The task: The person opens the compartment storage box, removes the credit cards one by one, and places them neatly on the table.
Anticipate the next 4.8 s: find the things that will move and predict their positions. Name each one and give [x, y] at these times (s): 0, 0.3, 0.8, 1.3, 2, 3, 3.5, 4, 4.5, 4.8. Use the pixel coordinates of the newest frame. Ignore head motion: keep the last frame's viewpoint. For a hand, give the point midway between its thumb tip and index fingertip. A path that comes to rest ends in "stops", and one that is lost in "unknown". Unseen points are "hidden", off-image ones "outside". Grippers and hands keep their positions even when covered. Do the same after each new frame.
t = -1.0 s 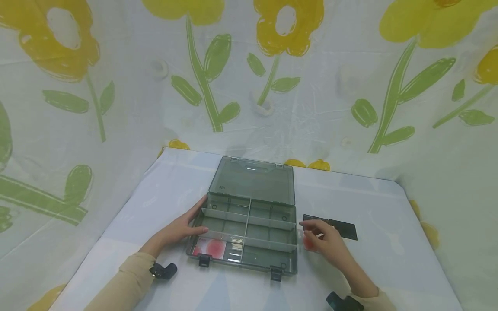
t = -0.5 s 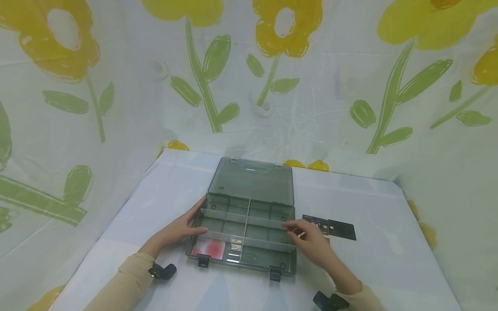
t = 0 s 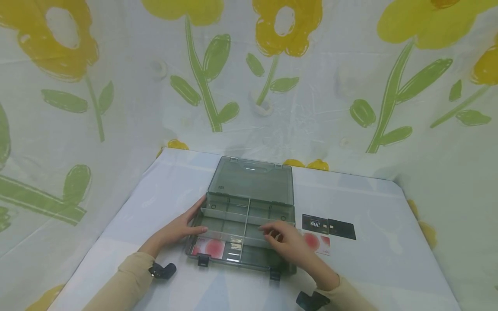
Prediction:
right hand: [261, 235] [250, 237] [225, 243] [213, 247] [209, 249] [203, 251] [205, 247] [209, 242] [205, 238] [207, 236]

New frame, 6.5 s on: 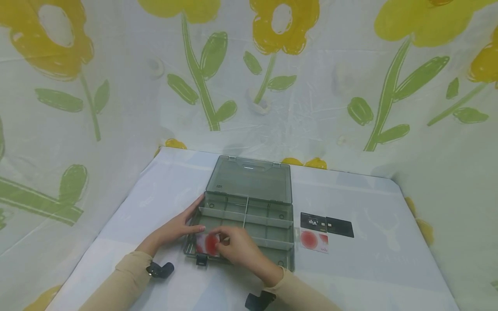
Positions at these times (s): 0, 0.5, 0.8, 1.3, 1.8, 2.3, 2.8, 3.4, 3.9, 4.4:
red and white card: [209, 243] [212, 243] [215, 243] [220, 242] [227, 240] [235, 241] [248, 239] [264, 238] [279, 238] [296, 236]
right hand: [211, 242] [214, 241] [217, 240] [224, 239] [231, 237] [240, 239] [252, 237] [269, 234] [283, 233] [303, 233]

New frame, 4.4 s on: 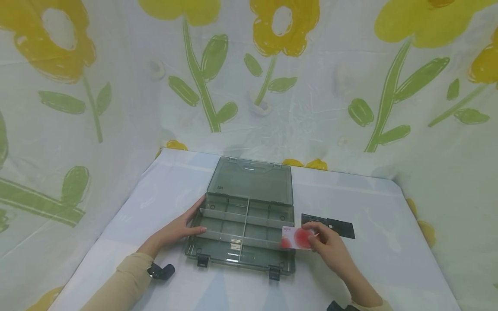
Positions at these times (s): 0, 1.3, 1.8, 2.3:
red and white card: [297, 238] [346, 248] stops
right hand: [304, 234] [354, 244] stops

